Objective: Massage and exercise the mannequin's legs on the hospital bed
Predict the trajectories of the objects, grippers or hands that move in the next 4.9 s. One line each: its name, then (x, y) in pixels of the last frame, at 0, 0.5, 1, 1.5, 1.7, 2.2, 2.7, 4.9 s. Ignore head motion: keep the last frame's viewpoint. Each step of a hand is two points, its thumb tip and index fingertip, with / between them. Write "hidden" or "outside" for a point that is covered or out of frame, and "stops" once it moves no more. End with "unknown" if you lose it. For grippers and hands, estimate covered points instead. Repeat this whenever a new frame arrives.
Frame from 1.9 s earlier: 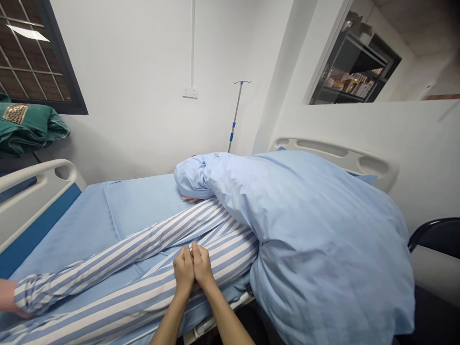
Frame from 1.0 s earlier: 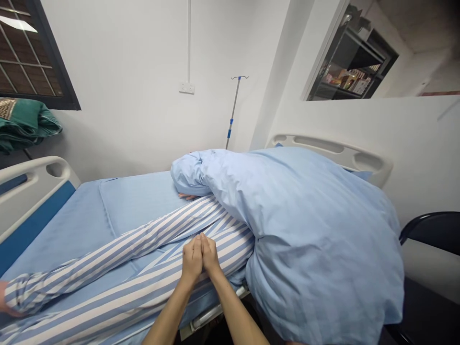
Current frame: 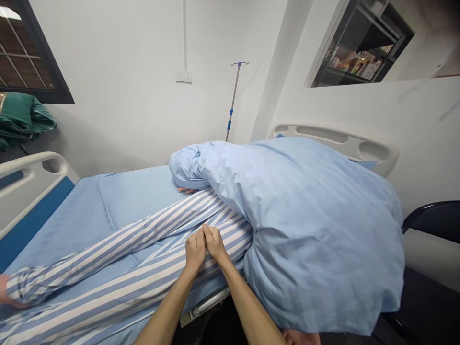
left hand: (202, 230)/(206, 242) (204, 226)/(208, 237) (210, 226)/(216, 238) (215, 218)/(221, 231) (215, 222)/(221, 232) (221, 222)/(223, 231) (231, 221)/(233, 232) (26, 295)/(44, 297)
right hand: (204, 225)/(207, 240) (209, 222)/(210, 236) (213, 223)/(215, 236) (222, 218)/(221, 231) (221, 217)/(221, 230) (226, 218)/(226, 230) (236, 214)/(236, 227) (25, 303)/(20, 321)

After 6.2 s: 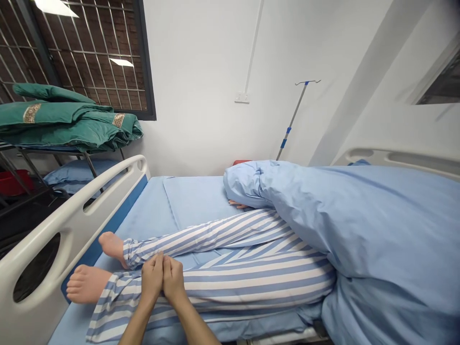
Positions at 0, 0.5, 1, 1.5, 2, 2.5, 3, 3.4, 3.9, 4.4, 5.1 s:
left hand: (162, 253)/(161, 266) (165, 257)/(167, 266) (174, 253)/(173, 266) (181, 254)/(185, 264) (186, 256)/(187, 269) (199, 244)/(195, 260) (197, 255)/(199, 268) (201, 257)/(203, 270) (220, 246)/(219, 262) (214, 252)/(216, 265) (231, 251)/(232, 265)
right hand: (167, 256)/(158, 270) (165, 256)/(162, 265) (175, 257)/(169, 267) (184, 250)/(179, 263) (190, 252)/(187, 268) (202, 250)/(195, 264) (202, 249)/(198, 263) (205, 253)/(203, 267) (218, 250)/(214, 260) (218, 248)/(216, 262) (231, 250)/(225, 260)

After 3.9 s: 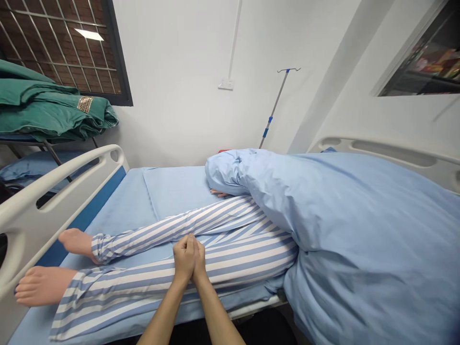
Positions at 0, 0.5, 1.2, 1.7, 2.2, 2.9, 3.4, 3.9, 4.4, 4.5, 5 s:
left hand: (192, 235)/(190, 250) (188, 241)/(189, 253) (203, 239)/(204, 252) (201, 245)/(204, 259) (208, 241)/(210, 254) (213, 241)/(216, 255) (218, 241)/(223, 253) (226, 236)/(228, 252) (224, 237)/(230, 252) (225, 236)/(230, 252) (236, 228)/(238, 247)
right hand: (191, 238)/(188, 249) (190, 237)/(188, 250) (204, 237)/(199, 247) (204, 233)/(204, 247) (210, 240)/(206, 251) (216, 237)/(214, 250) (224, 240)/(220, 252) (232, 235)/(230, 248) (231, 232)/(230, 244) (230, 234)/(228, 246) (241, 231)/(238, 245)

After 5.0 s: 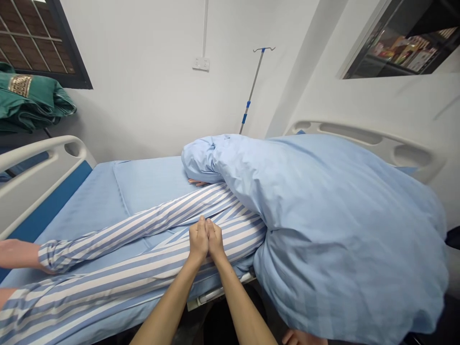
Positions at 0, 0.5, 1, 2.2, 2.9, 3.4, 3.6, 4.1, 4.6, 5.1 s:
left hand: (203, 218)/(205, 237) (202, 224)/(208, 237) (208, 222)/(212, 239) (214, 218)/(219, 235) (218, 218)/(223, 234) (221, 221)/(227, 234) (224, 216)/(227, 232) (228, 215)/(231, 231) (229, 215)/(233, 230) (239, 203)/(241, 218)
right hand: (209, 220)/(207, 234) (204, 220)/(204, 233) (212, 224)/(209, 235) (218, 218)/(219, 230) (225, 214)/(227, 228) (225, 216)/(227, 229) (228, 215)/(229, 228) (235, 213)/(236, 227) (232, 210)/(233, 222) (244, 209)/(240, 220)

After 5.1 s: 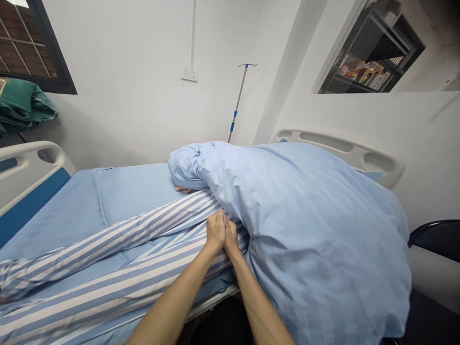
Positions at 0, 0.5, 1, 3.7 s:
left hand: (219, 211)/(221, 227) (217, 220)/(222, 233) (217, 223)/(222, 237) (73, 283)/(79, 282)
right hand: (224, 217)/(221, 229) (219, 215)/(220, 227) (223, 218)/(220, 226) outside

